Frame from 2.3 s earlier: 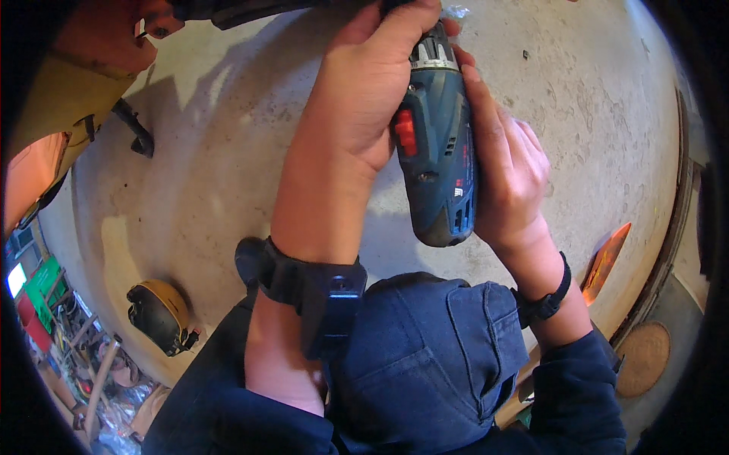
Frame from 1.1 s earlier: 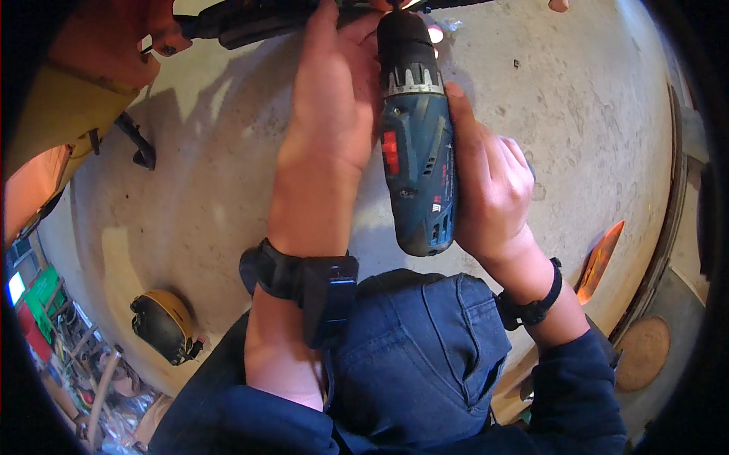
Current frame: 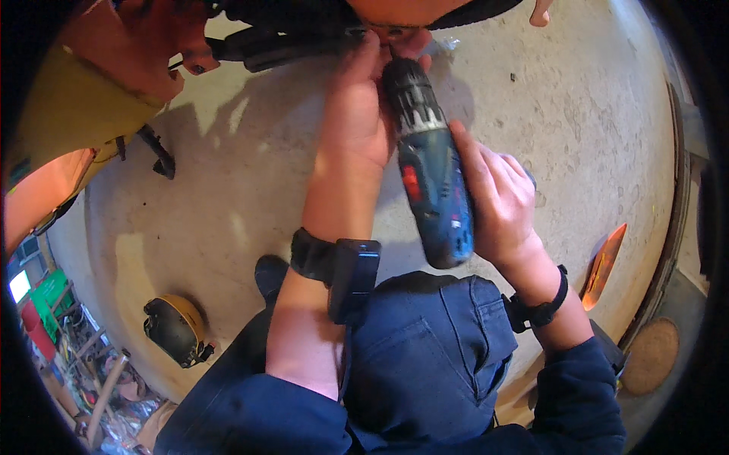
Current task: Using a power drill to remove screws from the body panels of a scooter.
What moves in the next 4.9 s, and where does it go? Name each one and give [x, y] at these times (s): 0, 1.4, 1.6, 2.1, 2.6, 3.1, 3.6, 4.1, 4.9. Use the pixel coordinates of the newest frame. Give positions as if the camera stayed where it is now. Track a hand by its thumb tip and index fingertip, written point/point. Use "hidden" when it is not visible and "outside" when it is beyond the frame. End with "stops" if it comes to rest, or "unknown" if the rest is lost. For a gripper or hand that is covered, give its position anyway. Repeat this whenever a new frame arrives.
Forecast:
blue cordless drill: [431, 171] [448, 170] [445, 181] [494, 191] [548, 217] [448, 178] [434, 170] [440, 164] [433, 167]
left hand: [369, 30]/[394, 24] [367, 36]/[383, 29] [355, 33]/[383, 22] [342, 41]/[371, 24] [348, 27]/[403, 41] [362, 48]/[405, 40] [383, 49]/[402, 49] [387, 48]/[412, 42] [379, 43]/[410, 40]
right hand: [463, 179]/[460, 123] [473, 176]/[473, 121] [469, 183]/[467, 127] [505, 194]/[510, 151] [556, 227]/[583, 171] [495, 209]/[484, 129] [469, 196]/[459, 129] [476, 192]/[467, 123] [471, 190]/[459, 119]

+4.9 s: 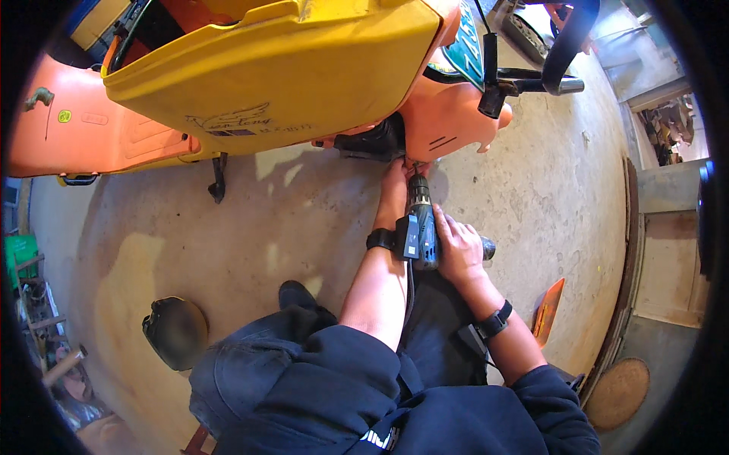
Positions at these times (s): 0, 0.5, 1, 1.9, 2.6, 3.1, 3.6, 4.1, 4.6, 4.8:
blue cordless drill: [424, 227] [425, 227] [423, 227] [423, 226] [433, 230] [446, 231] [444, 230] [439, 232] [404, 224] [412, 217]
left hand: [402, 154]/[419, 156] [402, 156]/[419, 155] [403, 155]/[419, 155] [402, 157]/[410, 160] [396, 157]/[411, 155] [393, 162]/[402, 156] [390, 155]/[399, 152] [411, 202]/[407, 212] unknown
right hand: [442, 242]/[440, 204] [443, 242]/[440, 205] [442, 239]/[440, 203] [443, 239]/[440, 203] [449, 242]/[449, 207] [460, 243]/[465, 211] [457, 242]/[463, 210] [452, 245]/[458, 213] [419, 232]/[416, 199] [427, 229]/[422, 195]

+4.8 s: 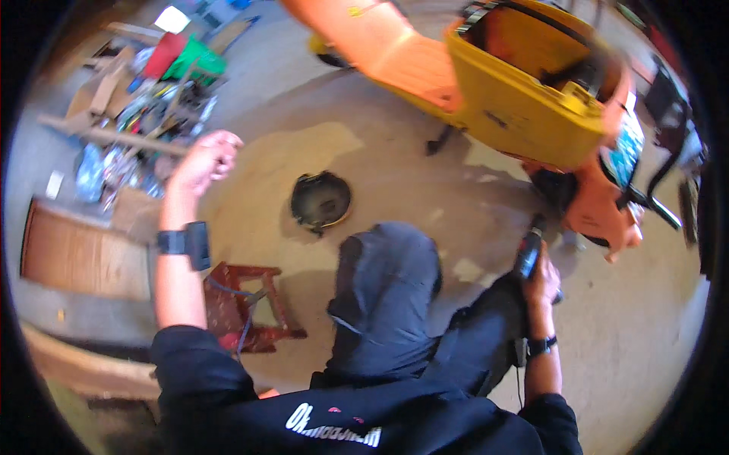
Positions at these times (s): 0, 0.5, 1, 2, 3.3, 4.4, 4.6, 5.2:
blue cordless drill: [529, 253] [532, 260] [555, 292] [481, 199] [500, 200] [514, 200] stops
left hand: [232, 148]/[236, 145] [319, 207]/[318, 213] [382, 100]/[393, 111] [485, 144]/[505, 151] [492, 152]/[514, 160] [503, 165]/[513, 164] [506, 168]/[518, 165] [502, 154]/[514, 157]
right hand: [531, 270]/[545, 242] [540, 274]/[544, 239] [556, 323]/[570, 274] [490, 219]/[504, 189] [494, 212]/[517, 188] [494, 214]/[508, 201] [492, 213]/[510, 198] [496, 213]/[517, 190]

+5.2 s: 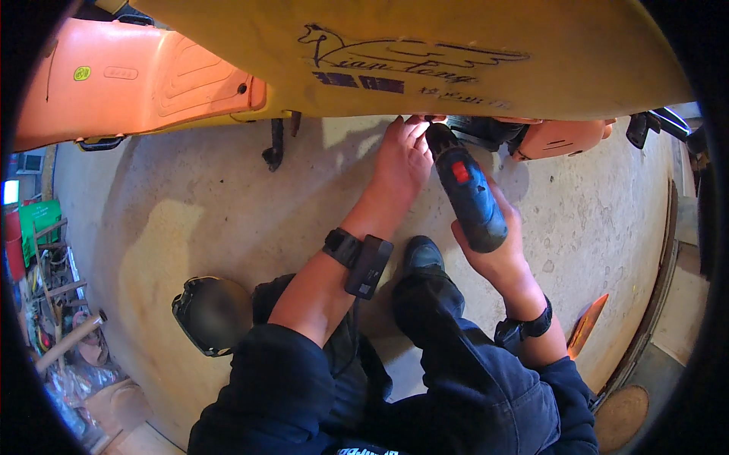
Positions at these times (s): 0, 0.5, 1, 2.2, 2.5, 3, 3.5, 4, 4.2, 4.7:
blue cordless drill: [468, 191] [469, 207] [496, 227] [485, 240] [548, 284] [624, 291] [256, 433] [147, 367] [189, 415] hidden
left hand: [408, 114]/[427, 108] [420, 113]/[430, 107] [422, 112]/[429, 108] [424, 137]/[422, 158] [238, 198]/[246, 218] [216, 304]/[213, 296] [364, 393]/[363, 324] [319, 359]/[306, 315] [288, 441]/[285, 379] unknown
right hand: [460, 220]/[473, 167] [471, 235]/[478, 176] [489, 252]/[499, 203] [479, 267]/[489, 226] [541, 314]/[548, 270] [595, 346]/[609, 311] [316, 424]/[212, 424] [262, 439]/[76, 351] outside/[160, 439] unknown

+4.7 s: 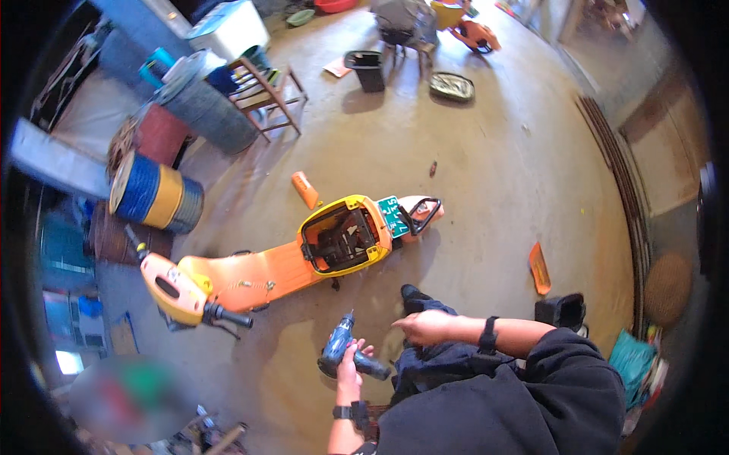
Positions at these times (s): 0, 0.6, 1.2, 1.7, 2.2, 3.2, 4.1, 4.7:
blue cordless drill: [338, 347] [382, 327] [427, 302] [424, 232] [428, 243] [422, 238] [446, 227] [441, 243]
orange plastic rear fender: [421, 212] [421, 212] [421, 212] [407, 222] [412, 219] [412, 199] [428, 196] [465, 195]
left hand: [354, 347]/[356, 341] [414, 410]/[408, 416] [438, 308]/[425, 303] [425, 237]/[406, 230] [429, 246]/[409, 243] [407, 242]/[408, 243] [450, 241]/[426, 232] [425, 255]/[427, 244]
right hand: [411, 338]/[396, 326] [510, 250]/[509, 248] [417, 192]/[421, 195] [405, 202]/[413, 209] [408, 198]/[416, 205] [384, 217]/[392, 218] [412, 226]/[415, 222] [463, 195]/[463, 195]

